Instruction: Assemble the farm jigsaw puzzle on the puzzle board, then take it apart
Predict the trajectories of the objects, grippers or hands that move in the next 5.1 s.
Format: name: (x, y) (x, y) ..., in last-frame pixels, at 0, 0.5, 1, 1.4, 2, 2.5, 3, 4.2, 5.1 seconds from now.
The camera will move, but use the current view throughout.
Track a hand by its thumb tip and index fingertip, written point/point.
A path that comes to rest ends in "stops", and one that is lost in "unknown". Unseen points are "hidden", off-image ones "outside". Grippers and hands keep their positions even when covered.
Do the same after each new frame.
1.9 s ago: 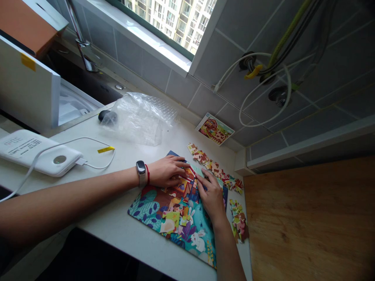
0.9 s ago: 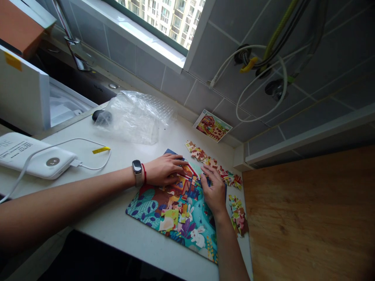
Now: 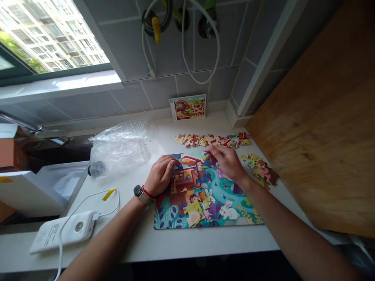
yellow-green jigsaw piece: (194, 213) (194, 213) (194, 213) (187, 199) (180, 190) (179, 186) hidden hidden hidden
jigsaw piece with barn door and chicken: (204, 201) (204, 201) (204, 201) (204, 201) (198, 205) (200, 189) (200, 170) stops
left hand: (174, 161)/(180, 167) (189, 177)/(191, 175) (192, 229)/(204, 189) (192, 216)/(196, 192) (188, 201)/(187, 187) (184, 194)/(193, 180) (191, 190)/(194, 178) (189, 188)/(198, 181) (191, 189)/(196, 181)
right hand: (211, 146)/(205, 152) (238, 129)/(225, 141) (222, 138)/(218, 142) (214, 150)/(212, 154) (206, 213)/(201, 194) (209, 192)/(201, 189) (206, 169)/(198, 161) (211, 170)/(203, 163) (211, 170)/(203, 161)

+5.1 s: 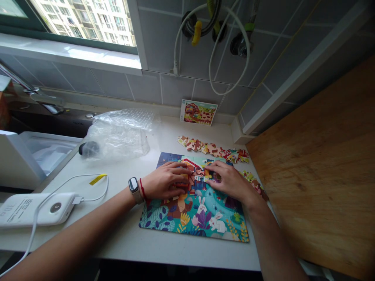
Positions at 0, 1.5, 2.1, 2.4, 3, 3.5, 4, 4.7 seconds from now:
jigsaw piece with barn door and chicken: (200, 176) (199, 188) stops
left hand: (185, 193)/(192, 186) (186, 201)/(194, 191) (183, 176)/(185, 176) (184, 175)/(184, 177) (184, 176)/(185, 178) (185, 177)/(188, 177) (186, 184)/(194, 178) (185, 193)/(194, 180)
right hand: (208, 179)/(202, 168) (201, 194)/(196, 182) (221, 155)/(219, 157) (255, 147)/(242, 150) (254, 148)/(244, 148) (218, 169)/(223, 158) (214, 169)/(215, 157) (220, 166)/(222, 160)

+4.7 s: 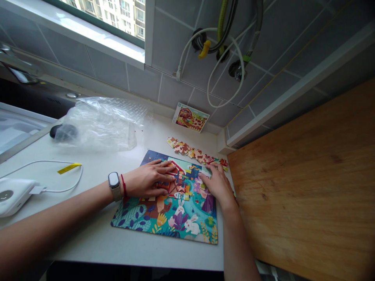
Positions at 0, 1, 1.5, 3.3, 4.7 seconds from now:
red barn roof jigsaw piece: hidden (220, 162) (223, 163) (223, 158) (182, 173)
left hand: (167, 193)/(178, 182) (168, 192)/(178, 183) (168, 190)/(177, 184) outside (167, 180)/(177, 179)
right hand: (203, 171)/(205, 166) (213, 164)/(218, 159) (217, 163)/(226, 157) (215, 161)/(226, 148) (185, 181)/(182, 172)

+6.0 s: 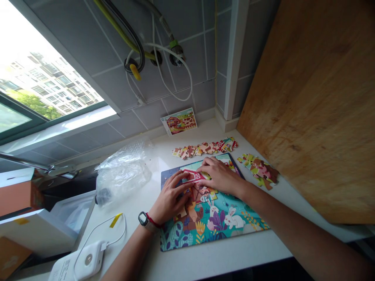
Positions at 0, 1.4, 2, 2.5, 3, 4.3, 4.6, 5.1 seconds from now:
yellow-green jigsaw piece: (180, 213) (180, 213) (180, 213) (180, 213) (180, 213) (183, 201) (193, 184) (190, 197)
left hand: (187, 192)/(196, 183) (187, 192)/(196, 183) (188, 192)/(196, 184) (188, 192)/(196, 184) (179, 183)/(187, 175) (171, 180)/(183, 176) (173, 180)/(183, 178) (182, 186)/(185, 179)
right hand: (199, 183)/(196, 174) (208, 175)/(212, 175) (210, 177)/(213, 177) (210, 177)/(213, 177) (213, 176)/(213, 178) (189, 202)/(187, 195) (190, 173)/(191, 173) (192, 192)/(189, 186)

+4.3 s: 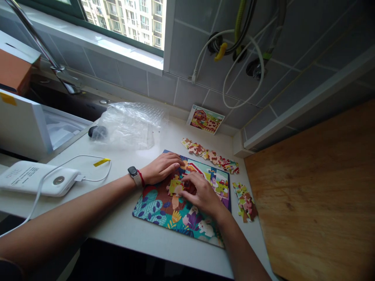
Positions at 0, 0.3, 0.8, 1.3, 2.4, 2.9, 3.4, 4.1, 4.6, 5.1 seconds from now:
yellow-green jigsaw piece: (175, 187) (197, 179) (184, 187) (174, 196) (169, 201) (169, 200) (153, 191) stops
jigsaw piece with barn door and chicken: (201, 195) (201, 195) hidden hidden hidden hidden (198, 194) (183, 187) stops
red barn roof jigsaw piece: (198, 174) (198, 174) (198, 174) (198, 174) (198, 174) (200, 176) (201, 176) (186, 169) stops
joined barn puzzle section: (187, 174) (187, 174) (187, 174) (187, 174) (182, 177) (183, 176) (184, 177) (170, 171) stops
left hand: (180, 164)/(186, 167) (181, 165)/(186, 168) (182, 175)/(186, 170) (174, 169)/(185, 171) (173, 168)/(185, 170) (174, 169)/(185, 170) (174, 155)/(182, 155) (152, 133)/(171, 142) (152, 133)/(171, 143) (154, 135)/(173, 145)
right hand: (179, 191)/(180, 183) (199, 169)/(197, 169) (187, 185)/(186, 178) (175, 197)/(172, 189) (174, 206)/(169, 194) (173, 207)/(167, 191) (198, 200)/(197, 171) (181, 196)/(179, 172) (179, 195)/(177, 171) (188, 181)/(185, 172)

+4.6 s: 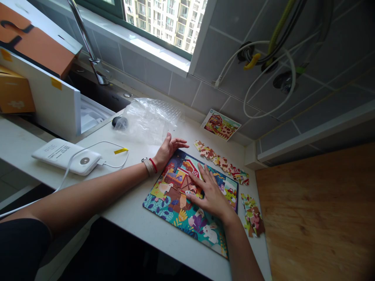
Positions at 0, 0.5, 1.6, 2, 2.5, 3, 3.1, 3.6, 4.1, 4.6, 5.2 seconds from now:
left hand: (172, 131)/(187, 144) (174, 134)/(187, 145) (184, 196)/(198, 170) (183, 196)/(199, 168) (185, 195)/(199, 168) (189, 150)/(198, 152) (178, 136)/(192, 145) (161, 121)/(179, 136) (165, 124)/(182, 138) (165, 125)/(182, 139) (165, 131)/(181, 142)
right hand: (187, 195)/(187, 172) (199, 184)/(196, 174) (192, 198)/(196, 176) (190, 201)/(198, 169) (190, 198)/(199, 168) (190, 198)/(198, 169) (190, 200)/(198, 169) (205, 182)/(204, 168) (193, 194)/(197, 172) (193, 193)/(196, 173) (195, 184)/(200, 168)

